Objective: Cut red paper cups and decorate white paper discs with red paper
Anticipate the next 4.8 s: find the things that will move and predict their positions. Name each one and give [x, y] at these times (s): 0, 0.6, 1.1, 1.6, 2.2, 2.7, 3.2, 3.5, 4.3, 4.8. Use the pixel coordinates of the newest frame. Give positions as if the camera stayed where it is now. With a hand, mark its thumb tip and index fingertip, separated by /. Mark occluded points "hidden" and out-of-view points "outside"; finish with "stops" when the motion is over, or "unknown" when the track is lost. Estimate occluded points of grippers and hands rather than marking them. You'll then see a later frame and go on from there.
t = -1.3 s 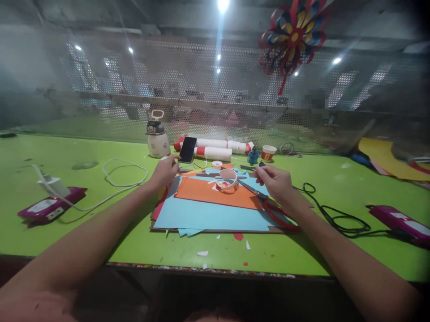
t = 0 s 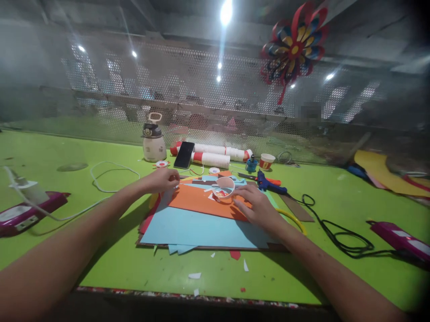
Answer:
red and white paper cup: hidden hidden hidden hidden hidden hidden [239, 155] [241, 154] [266, 151] [262, 163]
left hand: [180, 184]/[180, 180] [186, 187]/[183, 189] [184, 186]/[184, 189] [189, 178]/[190, 182] [226, 163]/[227, 157] unknown
right hand: [236, 200]/[229, 196] [239, 195]/[233, 193] [240, 163]/[240, 160] unknown

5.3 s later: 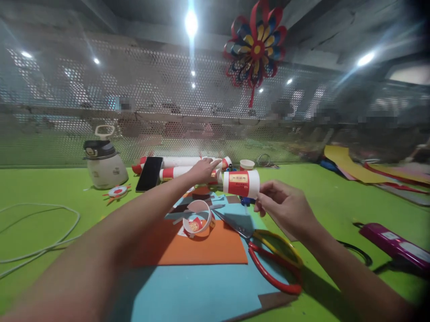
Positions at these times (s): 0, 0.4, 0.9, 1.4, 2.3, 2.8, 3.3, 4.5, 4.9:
red and white paper cup: [241, 183] [226, 195] [181, 212] [182, 239] [150, 223] [145, 226] [141, 221] [153, 227] [155, 227]
large scissors with red and yellow handles: [246, 235] [246, 235] [246, 235] [246, 235] [245, 235] [272, 226] hidden [227, 263] [233, 256]
left hand: [220, 172]/[220, 165] [187, 178]/[187, 190] [158, 216]/[172, 205] [162, 224]/[185, 241] [137, 212]/[160, 215] [139, 211]/[144, 213] [133, 203]/[146, 204] [148, 232]/[156, 198] [151, 241]/[158, 200]
right hand: [254, 196]/[257, 196] [241, 209]/[242, 209] [206, 232]/[203, 234] [199, 256]/[199, 266] [273, 257]/[252, 236] [273, 241]/[260, 221] unknown

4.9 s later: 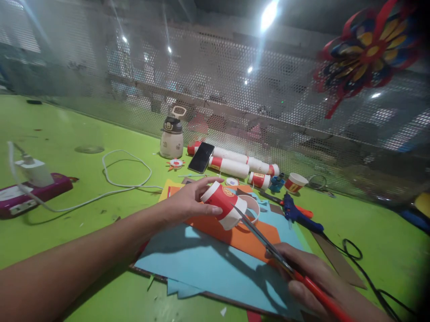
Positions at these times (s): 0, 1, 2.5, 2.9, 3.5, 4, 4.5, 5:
red and white paper cup: [224, 203] [226, 206] [229, 210] [230, 212] [223, 202] [224, 188] stops
large scissors with red and yellow handles: [282, 260] [280, 262] [282, 276] [281, 276] [285, 263] [280, 260] [283, 258] [273, 248]
left hand: [226, 213]/[225, 182] [227, 217]/[226, 185] [229, 223]/[230, 183] [230, 225]/[231, 184] [217, 210]/[223, 187] [223, 198]/[216, 180] [226, 200]/[216, 184] [224, 197]/[215, 179]
right hand: [288, 286]/[273, 254] [284, 287]/[269, 256] [283, 301]/[263, 281] [282, 297]/[262, 282] [284, 274]/[271, 272] [276, 273]/[263, 266] [280, 268]/[261, 258] [284, 266]/[266, 251]

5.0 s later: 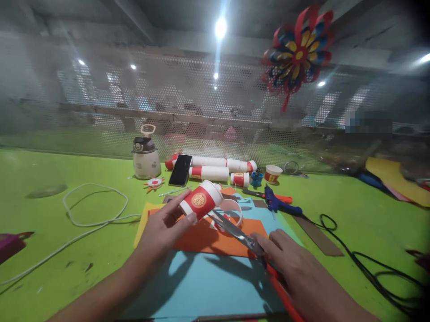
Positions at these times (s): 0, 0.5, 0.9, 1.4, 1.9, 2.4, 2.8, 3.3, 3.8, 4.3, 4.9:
red and white paper cup: [201, 201] [207, 207] [212, 211] [214, 214] [213, 212] [213, 212] [214, 212] [212, 212] stops
left hand: [198, 212]/[190, 193] [201, 213]/[199, 198] [206, 218]/[212, 206] [206, 217]/[217, 210] [207, 221]/[201, 202] [206, 221]/[201, 202] [209, 224]/[203, 203] [208, 223]/[204, 206] [210, 223]/[210, 208] [209, 223]/[211, 214] [210, 225]/[205, 208]
right hand: [270, 262]/[252, 252] [270, 252]/[253, 236] [273, 253]/[254, 239] [278, 249]/[255, 233] [268, 261]/[252, 253] [269, 264]/[248, 253] [268, 264]/[249, 256] [268, 265]/[248, 256] [269, 260]/[246, 245] [267, 265]/[245, 253] [260, 269]/[244, 263]

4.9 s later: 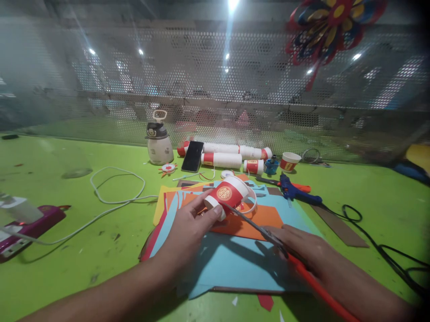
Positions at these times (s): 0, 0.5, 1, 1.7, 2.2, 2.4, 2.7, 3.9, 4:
left hand: [226, 206]/[220, 191] [228, 208]/[221, 193] [219, 198]/[229, 196] [220, 200]/[229, 194] [224, 203]/[228, 193] [225, 205]/[225, 193] [226, 204]/[227, 193] [223, 203]/[231, 200] [223, 203]/[231, 197]
right hand: [277, 251]/[259, 244] [273, 257]/[260, 255] [281, 248]/[261, 241] [281, 251]/[259, 237] [278, 252]/[261, 245] [278, 254]/[257, 240] [276, 255]/[258, 244] [273, 252]/[271, 260] [273, 253]/[268, 257]

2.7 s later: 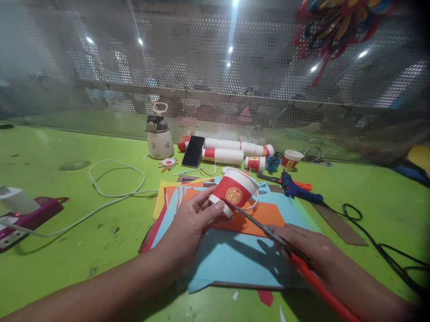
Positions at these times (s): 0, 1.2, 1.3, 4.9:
left hand: [230, 200]/[230, 188] [226, 198]/[235, 196] [227, 198]/[234, 193] [224, 197]/[228, 189]
right hand: [279, 252]/[261, 241] [276, 249]/[273, 257] [276, 250]/[270, 254] [271, 254]/[270, 258]

